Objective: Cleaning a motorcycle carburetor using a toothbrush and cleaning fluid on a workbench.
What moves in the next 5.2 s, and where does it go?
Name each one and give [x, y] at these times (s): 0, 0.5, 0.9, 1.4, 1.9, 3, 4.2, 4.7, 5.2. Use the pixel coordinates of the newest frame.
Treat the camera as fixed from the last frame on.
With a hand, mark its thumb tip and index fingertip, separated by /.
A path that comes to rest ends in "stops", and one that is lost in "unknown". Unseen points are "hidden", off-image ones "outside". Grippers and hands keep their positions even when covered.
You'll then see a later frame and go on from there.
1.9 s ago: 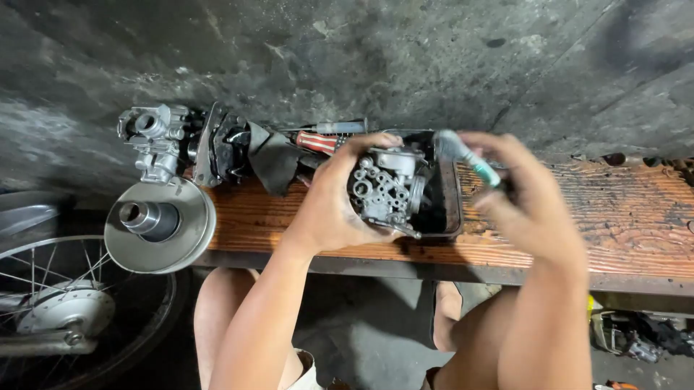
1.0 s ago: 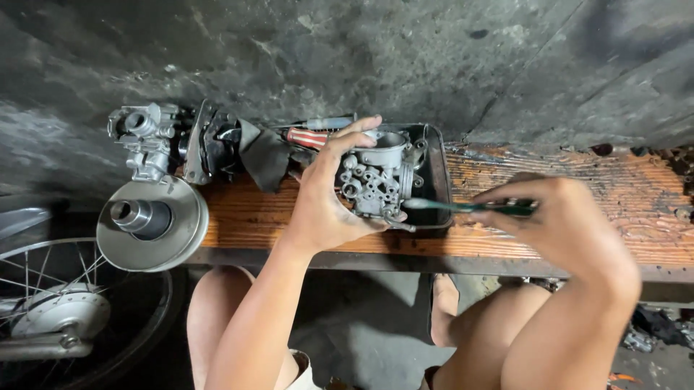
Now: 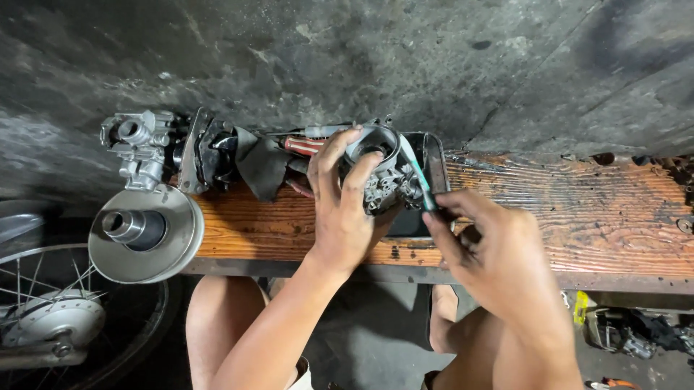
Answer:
silver carburetor body: [378, 171] [374, 169] [383, 173] [391, 182] [390, 186] [393, 190] stops
green and white toothbrush: [427, 195] [434, 219] [451, 180] [439, 184] [452, 191] [471, 181] [453, 210] [459, 206] [465, 192]
left hand: [361, 171]/[375, 156] [392, 184]/[369, 154] [407, 201]/[374, 156] [420, 214]/[390, 155] [411, 216]/[390, 154] [413, 229]/[393, 140] [408, 233]/[393, 141] stops
right hand: [428, 220]/[437, 204] [440, 245]/[444, 227] [455, 200]/[456, 177] [461, 194]/[449, 174] [475, 211]/[464, 187] [481, 194]/[483, 176] [471, 225]/[473, 207] [472, 221]/[477, 203] [473, 201]/[482, 186]

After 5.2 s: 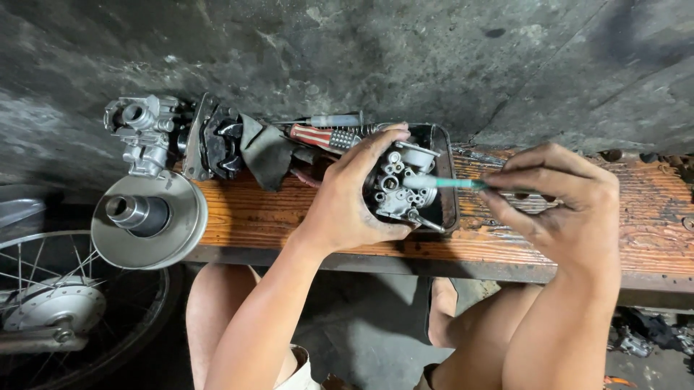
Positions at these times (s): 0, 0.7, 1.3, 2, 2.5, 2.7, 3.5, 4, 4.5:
silver carburetor body: [404, 183] [401, 141] [411, 144] [407, 154] [393, 155] [387, 155] [381, 151] [382, 151] [391, 158]
green and white toothbrush: [473, 184] [452, 201] [466, 207] [453, 191] [475, 181] [478, 167] [471, 205] [502, 206] [475, 172]
left hand: [412, 227]/[404, 135] [395, 148]/[417, 122] [410, 143]/[436, 150] [422, 188]/[406, 118] [416, 192]/[381, 115] [415, 191]/[375, 116] [399, 198]/[363, 109] [391, 186]/[371, 109] [400, 187]/[390, 118]
right hand: [481, 194]/[490, 178] [464, 208]/[463, 201] [472, 217]/[466, 204] [460, 197]/[466, 185] [483, 182]/[488, 174] [483, 170]/[493, 163] [478, 214]/[488, 206] [511, 223]/[515, 207] [487, 178]/[504, 175]

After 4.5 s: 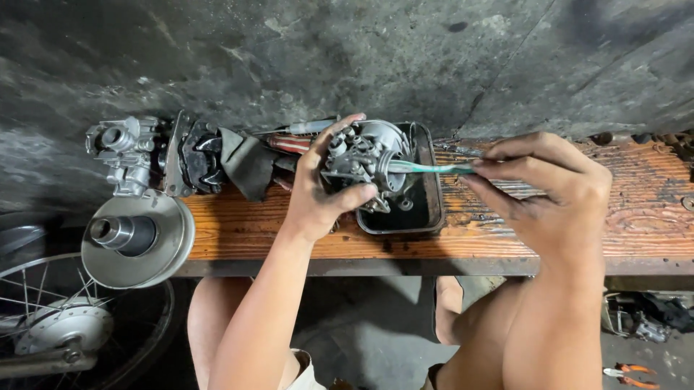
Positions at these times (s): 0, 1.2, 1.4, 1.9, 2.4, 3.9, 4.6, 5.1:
silver carburetor body: [364, 161] [366, 171] [367, 172] [361, 165] [343, 155] [353, 156] [347, 164] [349, 167]
green and white toothbrush: [451, 169] [438, 183] [436, 186] [441, 189] [462, 156] [435, 178] [442, 184] [477, 170]
left hand: [373, 190]/[362, 121] [386, 210]/[362, 145] [384, 209]/[357, 146] [378, 206]/[347, 123] [352, 194]/[327, 111] [361, 188]/[337, 109] [364, 199]/[326, 111] [322, 206]/[330, 113]
right hand: [464, 174]/[480, 170] [463, 191]/[458, 193] [458, 194]/[451, 200] [448, 204]/[451, 181] [469, 163]/[480, 156] [455, 191]/[446, 173] [461, 197]/[452, 184] [491, 178]/[491, 187]

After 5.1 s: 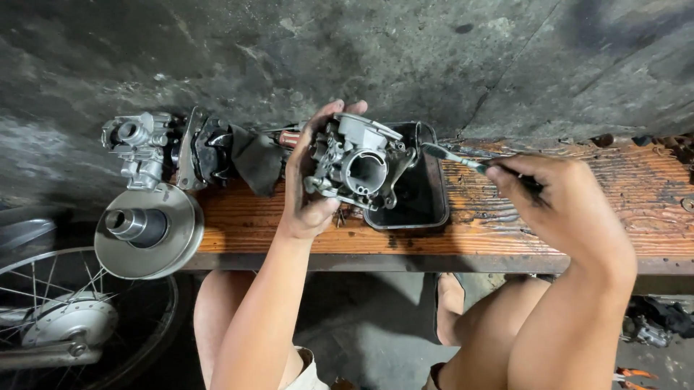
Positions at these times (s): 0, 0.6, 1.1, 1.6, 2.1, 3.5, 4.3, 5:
silver carburetor body: [359, 161] [363, 162] [364, 162] [362, 160] [354, 154] [393, 165] [367, 163] [372, 168]
green and white toothbrush: [481, 168] [432, 204] [476, 182] [460, 182] [477, 170] [489, 143] [466, 199] [493, 180]
left hand: [333, 198]/[341, 109] [356, 199]/[342, 115] [399, 212]/[339, 166] [395, 204]/[341, 166] [385, 201]/[325, 156] [400, 209]/[365, 109] [384, 186]/[342, 116] [390, 184]/[354, 124]
right hand: [495, 176]/[495, 185] [448, 211]/[441, 202] [492, 199]/[485, 184] [466, 201]/[471, 187] [484, 191]/[483, 170] [449, 143]/[437, 149] [475, 206]/[474, 202] [500, 192]/[504, 179]

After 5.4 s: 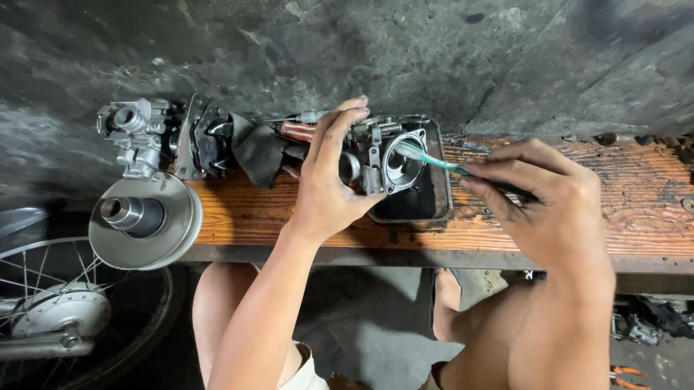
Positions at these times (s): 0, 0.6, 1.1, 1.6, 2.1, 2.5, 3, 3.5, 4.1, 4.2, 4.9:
silver carburetor body: [382, 159] [379, 155] [386, 157] [375, 153] [380, 155] [389, 151] [392, 148] [389, 144] stops
green and white toothbrush: [461, 170] [455, 189] [474, 172] [484, 195] [444, 202] [477, 187] [460, 189] [473, 174] [472, 170] [467, 173] [468, 176]
left hand: [400, 181]/[365, 115] [394, 174]/[359, 114] [366, 170]/[374, 122] [389, 174]/[355, 112] [344, 160]/[374, 137] [353, 149]/[404, 146] [366, 145]/[408, 147] [358, 141]/[400, 142] [360, 151]/[391, 133] [348, 153]/[390, 130] [368, 153]/[393, 124]
right hand: [467, 180]/[468, 167] [467, 203]/[462, 182] [480, 179]/[483, 166] [493, 208]/[493, 196] [455, 208]/[454, 199] [484, 202]/[478, 183] [465, 201]/[461, 185] [480, 188]/[481, 169] [474, 180]/[479, 166] [469, 183]/[472, 169] [475, 189]/[478, 172]

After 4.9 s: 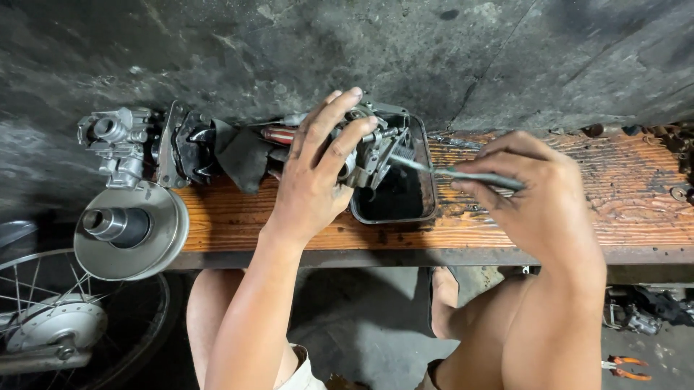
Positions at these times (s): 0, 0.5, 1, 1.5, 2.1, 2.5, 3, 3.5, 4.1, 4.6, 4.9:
green and white toothbrush: [452, 173] [429, 200] [436, 193] [441, 174] [437, 177] [428, 198] [443, 167] [436, 198] [454, 171] [438, 154] [424, 164]
left hand: [352, 154]/[371, 123] [341, 155]/[378, 139] [351, 143]/[373, 142] [331, 141]/[373, 138] [334, 144]/[371, 137] [329, 145]/[367, 135] [332, 151]/[369, 125] [350, 165]/[351, 110] [371, 170]/[329, 93] [378, 176]/[343, 98] [381, 181]/[352, 101]
right hand: [460, 186]/[462, 168] [441, 204]/[441, 195] [445, 207]/[437, 195] [445, 189]/[458, 178] [438, 191]/[453, 183] [433, 211]/[435, 198] [451, 177]/[453, 170] [449, 203]/[451, 195] [466, 188]/[461, 171] [448, 165]/[445, 149] [440, 177]/[430, 155]

